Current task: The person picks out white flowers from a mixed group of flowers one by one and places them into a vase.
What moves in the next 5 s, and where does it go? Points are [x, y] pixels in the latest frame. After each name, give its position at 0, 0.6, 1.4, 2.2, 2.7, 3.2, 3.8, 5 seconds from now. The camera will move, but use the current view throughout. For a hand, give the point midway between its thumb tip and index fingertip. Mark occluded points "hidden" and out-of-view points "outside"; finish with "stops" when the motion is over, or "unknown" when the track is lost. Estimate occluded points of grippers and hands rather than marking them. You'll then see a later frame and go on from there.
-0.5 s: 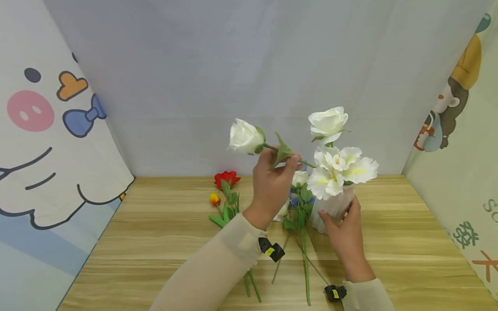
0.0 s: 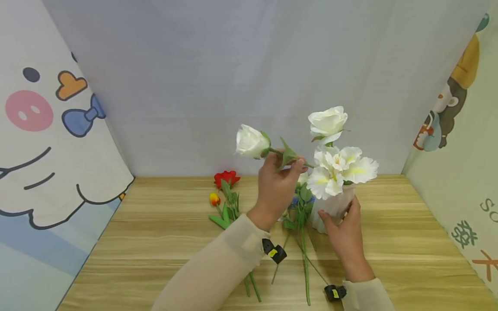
small white rose: [260, 145] [263, 150] [274, 152] [288, 139] [304, 136] [312, 145] [322, 152] [322, 152]
left hand: [294, 158] [298, 160] [305, 162] [314, 159] [321, 163] [320, 170] [309, 166] [292, 202]

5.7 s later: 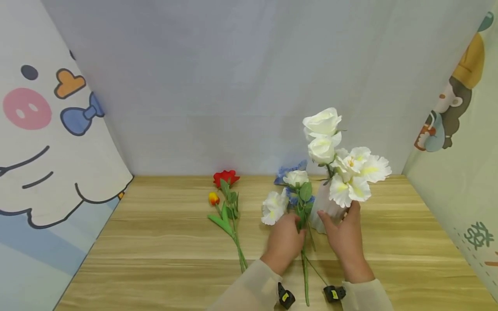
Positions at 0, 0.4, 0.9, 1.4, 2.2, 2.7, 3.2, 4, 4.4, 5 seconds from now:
large white rose with leafy stem: [299, 194] [298, 194] [293, 193] [288, 195] [291, 188] [294, 177] [281, 167] [267, 151] [267, 142] [256, 126]
left hand: [297, 221] [296, 226] [293, 231] [292, 227] [289, 224] [292, 220] [288, 215] [286, 203] [284, 196] [285, 187]

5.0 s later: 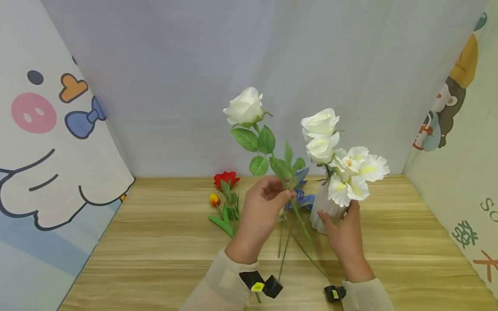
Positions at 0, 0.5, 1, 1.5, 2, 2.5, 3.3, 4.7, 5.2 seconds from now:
large white rose with leafy stem: [255, 127] [238, 118] [228, 118] [223, 121] [228, 124] [246, 135] [261, 148] [283, 150] [297, 142]
left hand: [284, 187] [285, 176] [292, 162] [297, 159] [302, 160] [311, 164] [319, 171] [325, 174] [326, 176]

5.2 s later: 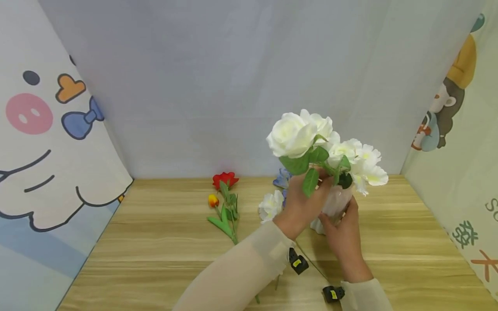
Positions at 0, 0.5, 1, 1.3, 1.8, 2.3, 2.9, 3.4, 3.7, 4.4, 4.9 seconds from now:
large white rose with leafy stem: [296, 143] [323, 132] [333, 134] [329, 133] [341, 128] [323, 137] [326, 143] stops
left hand: [326, 177] [325, 176] [322, 167] [320, 163] [329, 164] [320, 173] [316, 175] [291, 190] [281, 198] [285, 221] [284, 232]

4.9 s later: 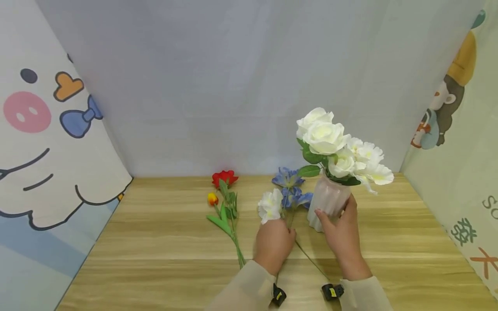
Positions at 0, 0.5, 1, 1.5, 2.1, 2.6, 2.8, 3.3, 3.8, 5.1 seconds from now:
white iris: [271, 206] [271, 205] [272, 200] [278, 193] [266, 201] [270, 204] [273, 203] [282, 204] [285, 196] [273, 171]
blue iris: [288, 179] [290, 177] [296, 180] [305, 187] [300, 188] [302, 187] [293, 173] [284, 168] [265, 188] [265, 188]
left hand: [284, 230] [280, 230] [267, 227] [258, 221] [254, 224] [258, 220] [260, 220] [271, 224] [274, 224] [274, 203]

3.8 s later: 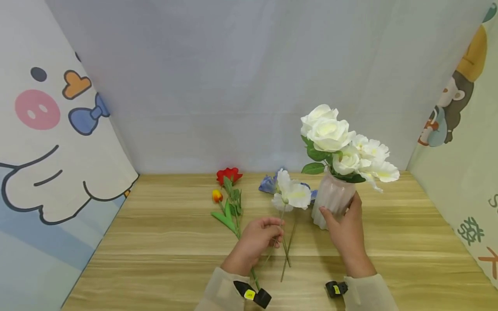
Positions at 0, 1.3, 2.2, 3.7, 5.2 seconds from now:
white iris: [289, 194] [277, 167] [270, 143] [273, 140] [295, 153]
left hand: [278, 221] [278, 200] [287, 176] [304, 158] [314, 165]

